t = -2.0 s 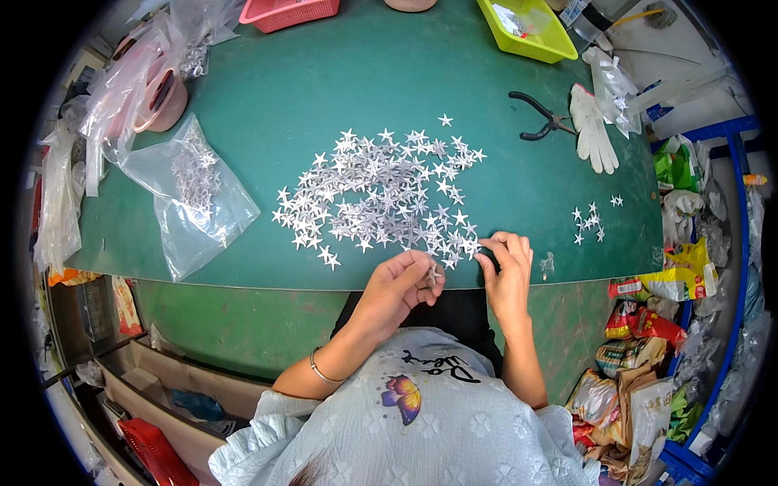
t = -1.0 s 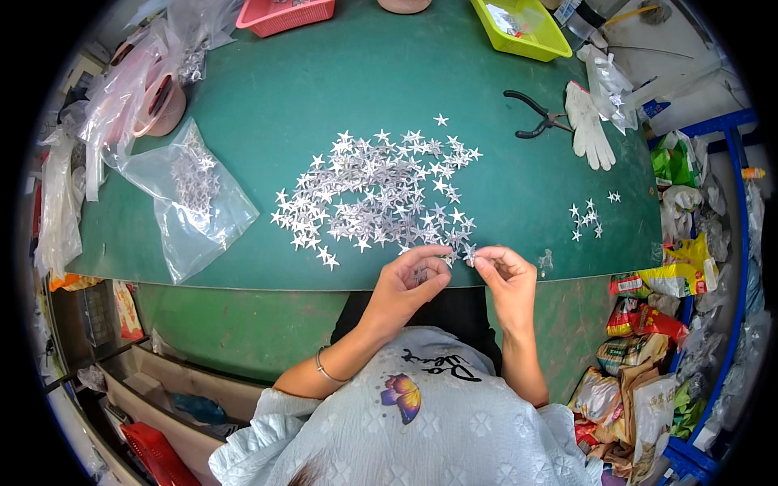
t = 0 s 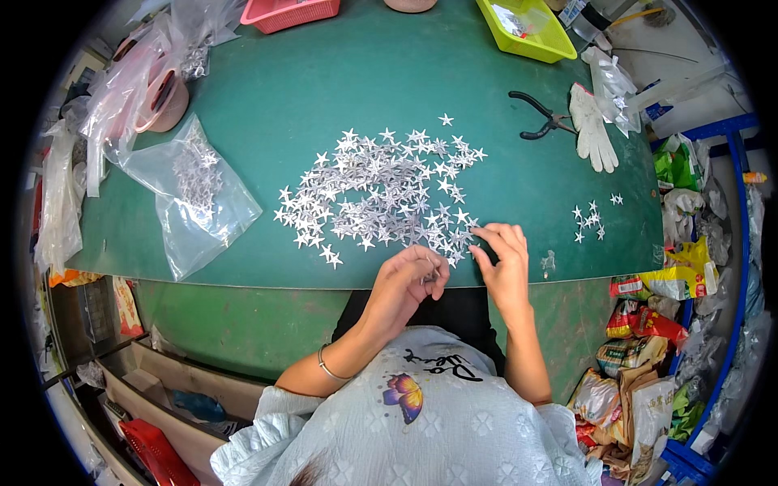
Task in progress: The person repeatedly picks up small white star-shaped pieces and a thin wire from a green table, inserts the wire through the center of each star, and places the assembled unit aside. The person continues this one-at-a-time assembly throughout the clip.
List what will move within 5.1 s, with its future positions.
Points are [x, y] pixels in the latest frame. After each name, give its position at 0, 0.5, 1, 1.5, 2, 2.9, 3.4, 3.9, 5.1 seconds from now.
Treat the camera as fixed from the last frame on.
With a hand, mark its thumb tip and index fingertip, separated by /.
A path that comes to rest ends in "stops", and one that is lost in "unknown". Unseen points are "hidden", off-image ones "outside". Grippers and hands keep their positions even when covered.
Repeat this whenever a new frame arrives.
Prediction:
bunch of small white stars: [428, 278] [431, 275] [427, 274] [426, 284] [426, 293] [432, 291] [428, 293] [423, 276] [414, 271]
small white star: [468, 238] [478, 246] [464, 272] [455, 286] hidden hidden hidden hidden hidden
small white star: [470, 222] [470, 222] [470, 222] [470, 222] [470, 222] [470, 222] [483, 236] [463, 266] hidden
small white star: hidden hidden hidden hidden hidden [456, 237] [456, 237] [456, 237] [471, 248]
left hand: [433, 263]/[437, 263] [432, 264]/[452, 246] [452, 280]/[455, 261] [446, 278]/[447, 291] [435, 279]/[446, 277] [436, 278]/[444, 280] [438, 264]/[452, 270] [460, 277]/[463, 259] [440, 274]/[445, 255]
right hand: [476, 247]/[478, 234] [486, 250]/[481, 247] [473, 277]/[475, 269] [472, 279]/[474, 270] [485, 249]/[489, 242] [492, 241]/[494, 232] [493, 243]/[480, 240] [482, 271]/[463, 267] [478, 248]/[478, 247]

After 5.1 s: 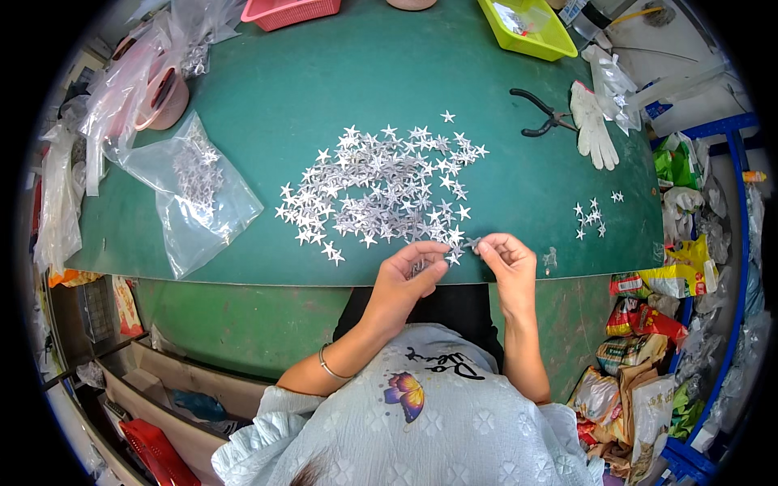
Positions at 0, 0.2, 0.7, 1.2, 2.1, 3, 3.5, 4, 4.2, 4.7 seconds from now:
bunch of small white stars: [417, 267] [422, 273] [420, 279] [420, 293] [425, 277] [427, 284] [422, 282] [420, 291] [420, 292] [430, 296]
small white star: [474, 244] [459, 261] [460, 275] hidden hidden hidden hidden hidden hidden hidden
small white star: [456, 234] [456, 234] [456, 234] [458, 234] [457, 270] hidden hidden hidden hidden hidden
small white star: hidden hidden hidden hidden [459, 231] [464, 229] [461, 276] [467, 285] [466, 287] [471, 295]
left hand: [443, 270]/[448, 251] [453, 279]/[460, 252] [451, 281]/[451, 274] [430, 266]/[440, 283] [455, 279]/[456, 269] [436, 267]/[446, 259] [458, 292]/[459, 268] [461, 297]/[461, 274] [462, 299]/[463, 273] [469, 306]/[474, 283]
right hand: [480, 245]/[480, 243] [472, 263]/[467, 263] [467, 271]/[464, 272] [466, 239]/[465, 227] [469, 274]/[472, 269] [474, 236]/[479, 233] [469, 277]/[472, 272] [474, 287]/[480, 283] [473, 288]/[479, 284] [482, 298]/[489, 292]

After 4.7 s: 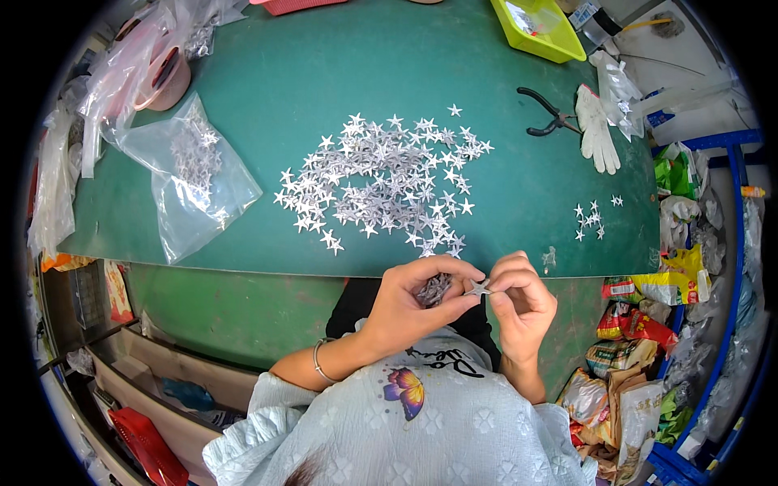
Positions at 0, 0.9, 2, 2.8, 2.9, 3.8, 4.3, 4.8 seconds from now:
bunch of small white stars: [433, 289] [434, 287] [414, 269] [403, 278] [405, 276] [416, 276] [418, 281] [420, 283]
small white star: [453, 252] [453, 252] [453, 252] [453, 252] [456, 252] [465, 267] [469, 274] [470, 283]
left hand: [472, 301]/[478, 278] [472, 299]/[477, 279] [441, 274]/[446, 255] [405, 258]/[415, 267] [405, 255]/[415, 265] [451, 277]/[454, 271] [454, 283]/[452, 279] [455, 285]/[459, 280]

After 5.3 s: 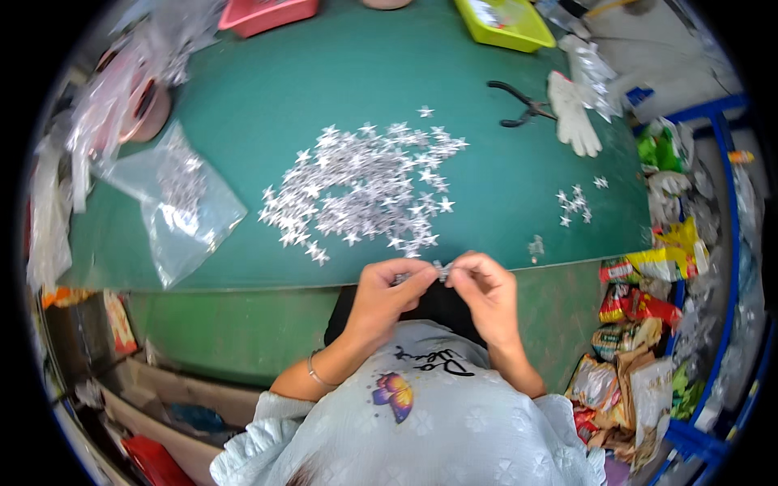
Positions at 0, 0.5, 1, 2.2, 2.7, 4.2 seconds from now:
bunch of small white stars: [400, 279] hidden hidden hidden [389, 268] [390, 264]
small white star: [442, 272] [449, 270] [599, 195] [604, 189] stops
small white star: hidden hidden hidden [429, 199] [430, 235] hidden
left hand: [431, 272]/[435, 274] [424, 257]/[434, 268] [426, 261]/[431, 266] [405, 257]/[414, 257] [424, 263]/[421, 240] [395, 253]/[402, 247]
right hand: [452, 272]/[451, 273] [464, 270]/[462, 267] [601, 196]/[600, 201] [439, 215]/[440, 200] [447, 231]/[442, 226] [451, 211]/[454, 206]

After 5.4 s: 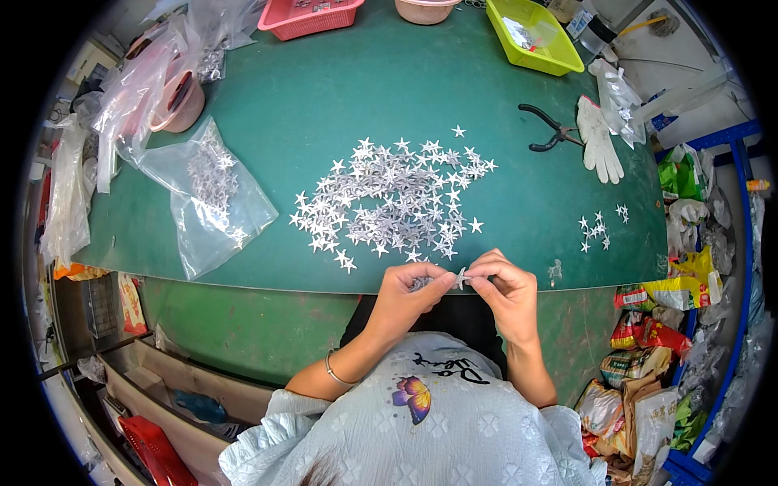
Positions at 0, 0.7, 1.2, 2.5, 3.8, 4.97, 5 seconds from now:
bunch of small white stars: [419, 283] [425, 305] [412, 303] [404, 285] [399, 316] [391, 286] [392, 286]
small white star: [461, 278] [439, 286] hidden hidden hidden hidden hidden
small white star: hidden hidden [433, 226] [444, 273] hidden hidden hidden
left hand: [448, 279]/[452, 284] [432, 276]/[443, 286] [412, 285]/[428, 280] [431, 279]/[437, 279] [407, 295]/[419, 299] [421, 284]/[419, 261] [422, 285]/[420, 261]
right hand: [469, 282]/[467, 274] [454, 285]/[454, 278] [436, 234]/[435, 216] [448, 283]/[456, 265] [394, 255]/[390, 226] [443, 266]/[439, 259] [443, 267]/[439, 261]

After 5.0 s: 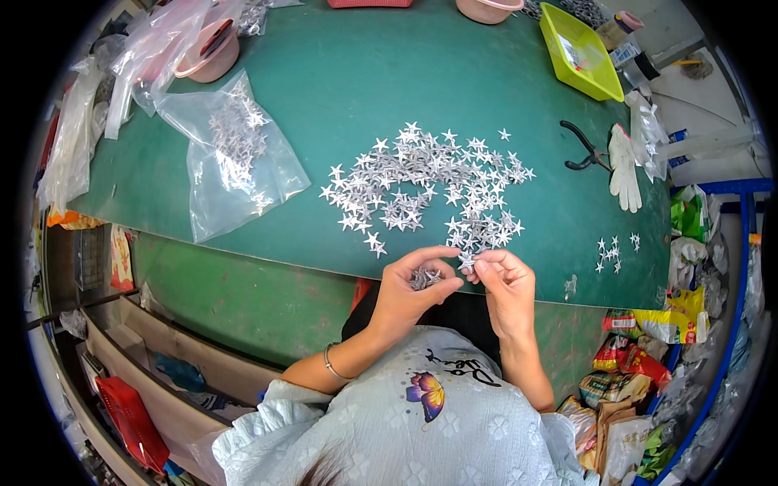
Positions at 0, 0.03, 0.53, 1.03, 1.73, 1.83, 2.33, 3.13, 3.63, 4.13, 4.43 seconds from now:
bunch of small white stars: [424, 278] [426, 278] [425, 283] [427, 292] [418, 294] [415, 293] [422, 290] [436, 280] [435, 283] [434, 296] [436, 288]
small white star: [467, 261] [467, 262] [462, 281] hidden hidden hidden hidden hidden hidden hidden hidden
small white star: hidden hidden hidden hidden hidden hidden [487, 249] [475, 280] [472, 278] hidden hidden
left hand: [456, 280]/[457, 256] [458, 281]/[457, 256] [455, 275]/[456, 282] [432, 268]/[440, 271] [427, 271]/[444, 268] [425, 269]/[444, 268] [441, 268]/[451, 261] [466, 280]/[471, 267] [466, 273]/[467, 279] [445, 274]/[458, 269] [453, 259]/[460, 260]
right hand: [478, 264]/[475, 257] [478, 266]/[474, 259] [470, 278]/[468, 279] [450, 186]/[457, 173] [462, 220]/[466, 206] [469, 219]/[471, 208] [499, 236]/[498, 225] [484, 280]/[482, 270] [478, 283]/[474, 285] [493, 228]/[496, 224] [501, 246]/[500, 240]

